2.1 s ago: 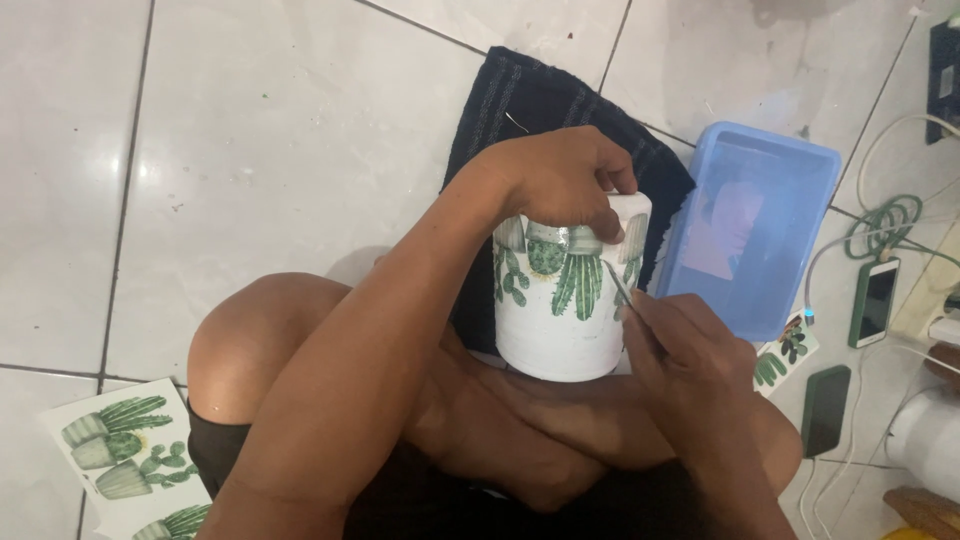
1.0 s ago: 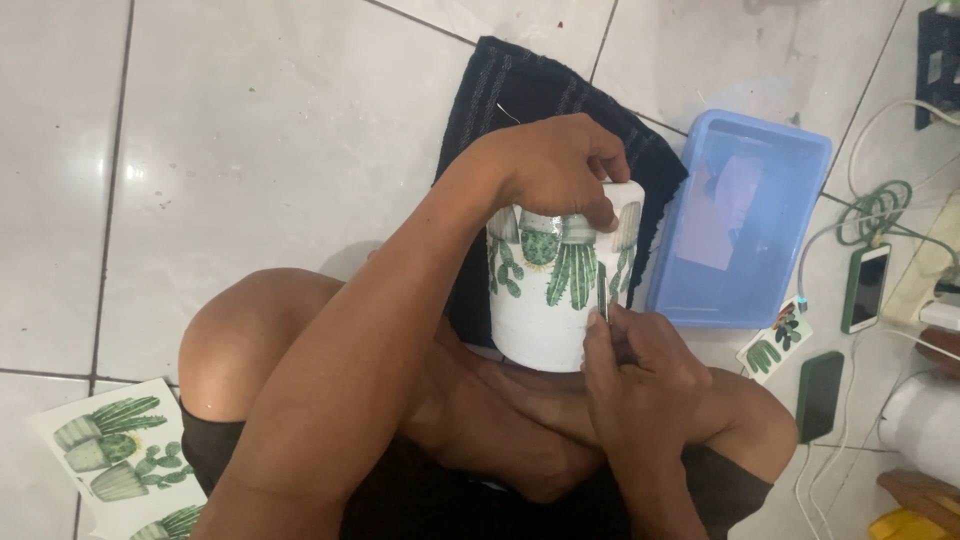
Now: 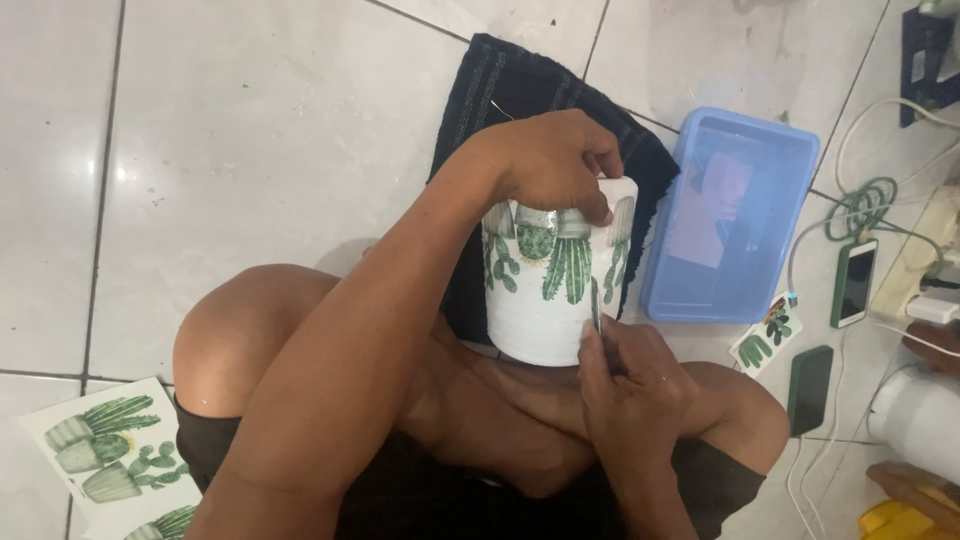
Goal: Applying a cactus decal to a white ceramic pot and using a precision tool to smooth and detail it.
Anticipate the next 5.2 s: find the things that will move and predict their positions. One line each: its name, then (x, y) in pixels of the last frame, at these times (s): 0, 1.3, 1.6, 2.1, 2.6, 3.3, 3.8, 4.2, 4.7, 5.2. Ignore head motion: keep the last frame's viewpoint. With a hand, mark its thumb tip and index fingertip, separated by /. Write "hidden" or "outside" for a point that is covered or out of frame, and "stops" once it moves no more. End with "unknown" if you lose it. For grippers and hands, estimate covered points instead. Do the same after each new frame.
slim metal craft knife: (597, 315) (603, 329) (597, 327) (595, 321) (593, 326) (580, 335) (574, 340) (584, 359) (645, 290) (633, 250)
left hand: (608, 221)/(615, 183) (609, 219)/(617, 181) (609, 219)/(616, 181) (608, 220)/(617, 182) (608, 219)/(615, 182) (609, 220)/(616, 183) (611, 219)/(618, 182) (611, 217)/(618, 181) (667, 160)/(618, 198) (657, 73)/(624, 202)
right hand: (592, 326)/(600, 326) (597, 343)/(605, 343) (593, 334)/(603, 330) (589, 332)/(598, 329) (585, 339)/(593, 339) (572, 345)/(572, 348) (564, 346)/(561, 368) (580, 367)/(593, 406) (646, 296)/(645, 283) (641, 261)/(642, 250)

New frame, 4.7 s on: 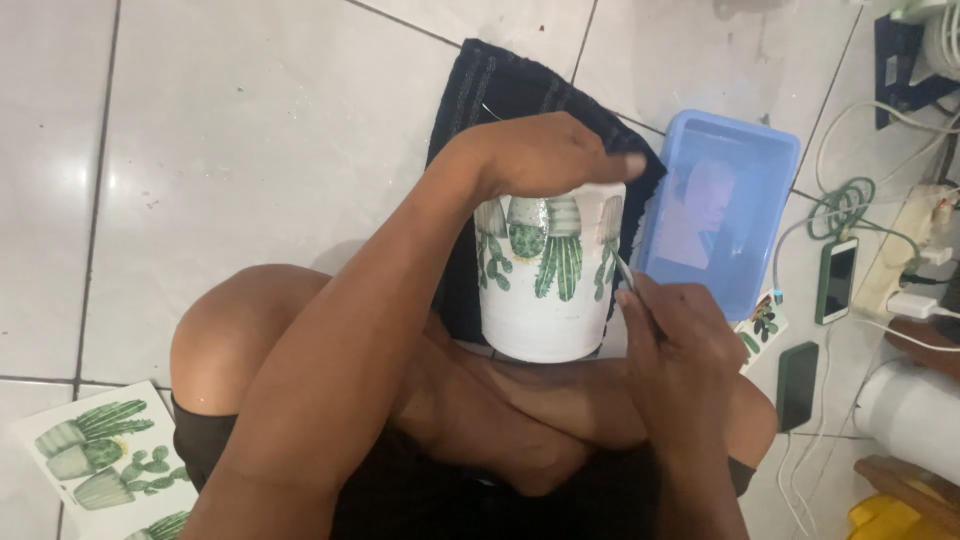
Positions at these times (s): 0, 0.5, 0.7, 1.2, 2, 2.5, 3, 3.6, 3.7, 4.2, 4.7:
slim metal craft knife: (631, 285) (619, 247) (620, 260) (625, 224) (620, 280) (610, 318) (629, 312) (625, 288) (625, 288) (628, 288) (604, 299)
left hand: (649, 158)/(604, 196) (636, 73)/(609, 199) (640, 74)/(610, 200) (631, 65)/(609, 195) (636, 71)/(608, 196) (638, 71)/(607, 191) (639, 76)/(605, 203) (637, 79)/(607, 200) (640, 80)/(607, 195) (638, 81)/(606, 195) (647, 86)/(613, 207)
right hand: (633, 291)/(631, 279) (628, 258)/(629, 246) (629, 274)/(633, 260) (645, 235)/(641, 227) (635, 288)/(635, 281) (625, 330)/(627, 315) (637, 320)/(641, 304) (643, 292)/(635, 282) (642, 293)/(638, 283) (648, 293)/(641, 283) (606, 309)/(607, 303)

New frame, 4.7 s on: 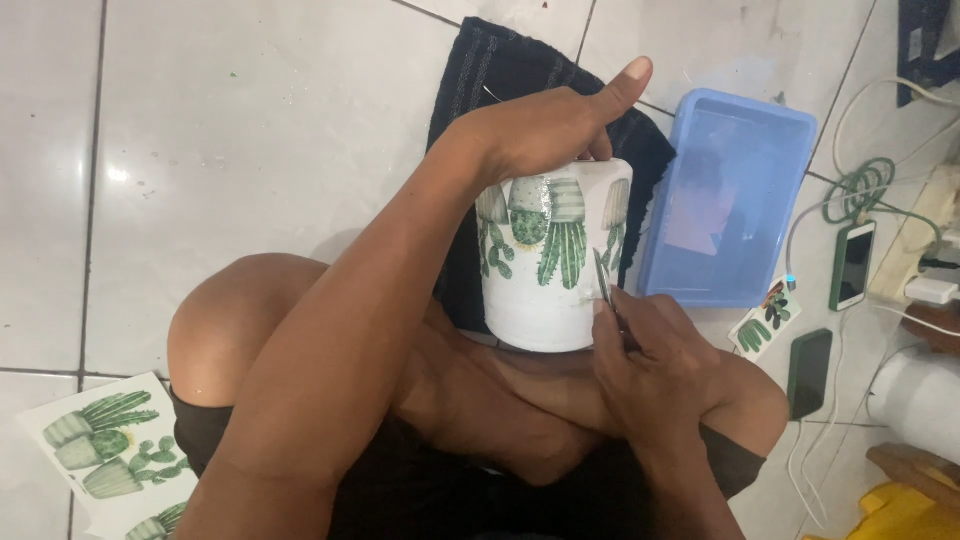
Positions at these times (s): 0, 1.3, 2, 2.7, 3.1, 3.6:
white ceramic pot with cactus decals: (550, 255) (550, 254) (552, 256) (556, 267) (567, 266) (577, 287)
slim metal craft knife: (606, 288) (610, 303) (600, 331) (649, 325) (657, 337) (647, 325)
left hand: (648, 60)/(615, 192) (647, 61)/(608, 191) (652, 66)/(607, 182) (557, 353)/(589, 311) (543, 361)/(540, 359) (478, 365)/(487, 349)
right hand: (609, 298)/(609, 292) (615, 315)/(617, 308) (606, 347)/(607, 337) (641, 344)/(648, 333) (649, 352)/(652, 341) (642, 341)/(641, 331)

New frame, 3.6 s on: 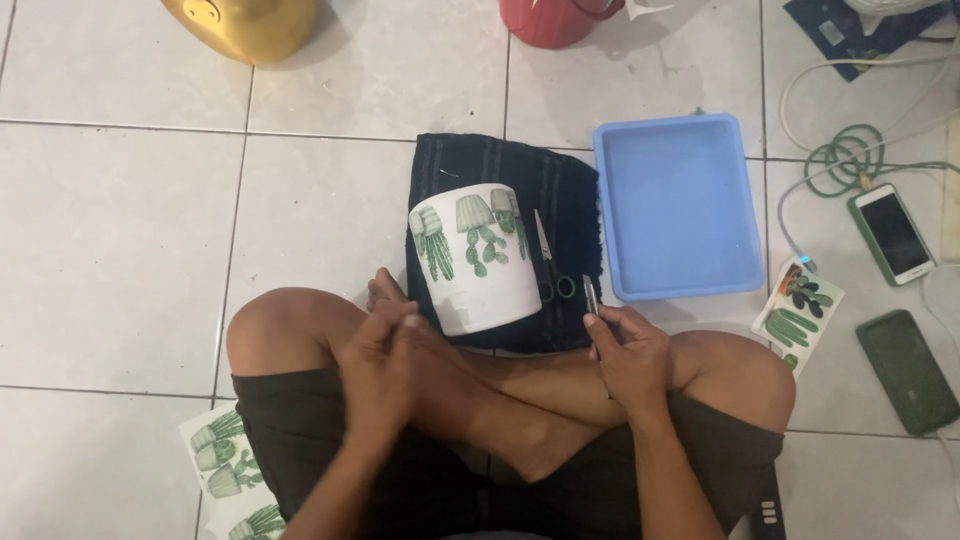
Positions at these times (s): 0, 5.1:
white ceramic pot with cactus decals: (475, 258) (477, 223)
slim metal craft knife: (593, 303) (644, 283)
left hand: (413, 318)/(420, 309) (443, 170)/(444, 163)
right hand: (590, 316)/(591, 310) (640, 282)/(641, 288)

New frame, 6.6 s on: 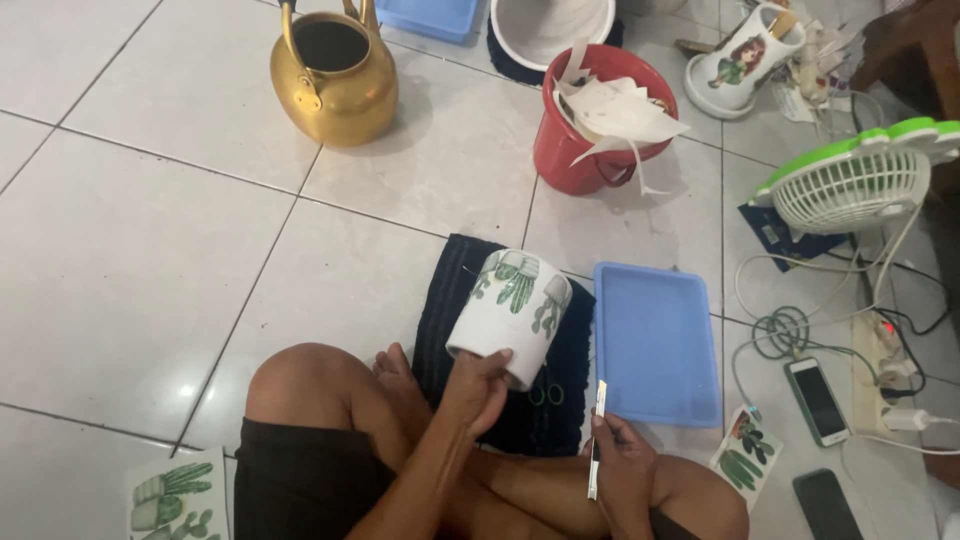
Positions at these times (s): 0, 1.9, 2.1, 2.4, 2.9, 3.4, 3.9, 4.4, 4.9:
slim metal craft knife: (597, 432) hidden (585, 397) (587, 399) (531, 352) (528, 345) stops

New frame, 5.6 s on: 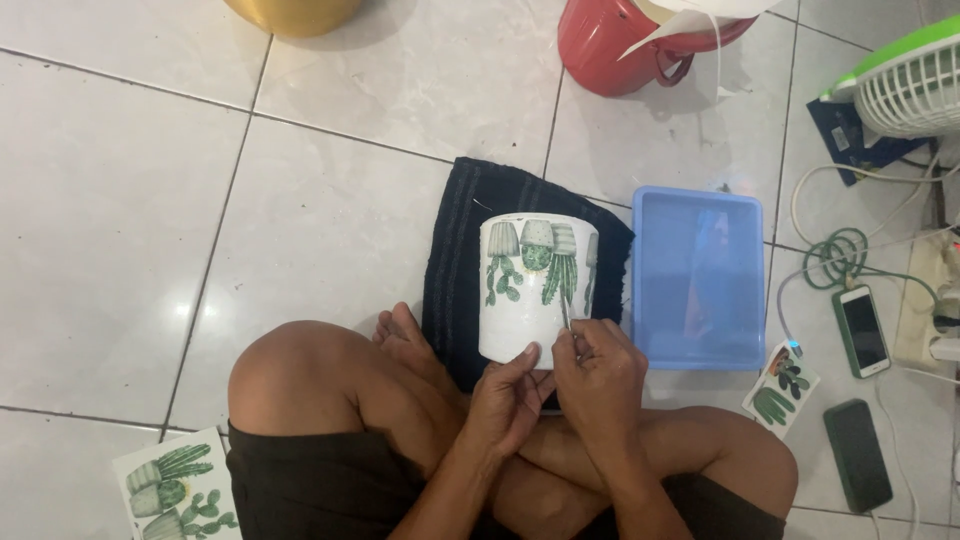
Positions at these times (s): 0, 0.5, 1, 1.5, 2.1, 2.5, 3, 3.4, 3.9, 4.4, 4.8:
slim metal craft knife: (569, 322) (571, 326) (567, 331) (561, 336) (581, 338) (583, 337) (589, 332) (592, 329) (599, 312) (599, 302) (602, 293)
right hand: (571, 334)/(564, 338) (570, 339)/(567, 348) (571, 346)/(567, 362) (562, 349)/(560, 374) (584, 349)/(580, 361) (586, 349)/(584, 345) (594, 340)/(592, 335) (598, 338)/(593, 332) (621, 312)/(610, 308) (628, 290)/(615, 288) (629, 276)/(621, 279)

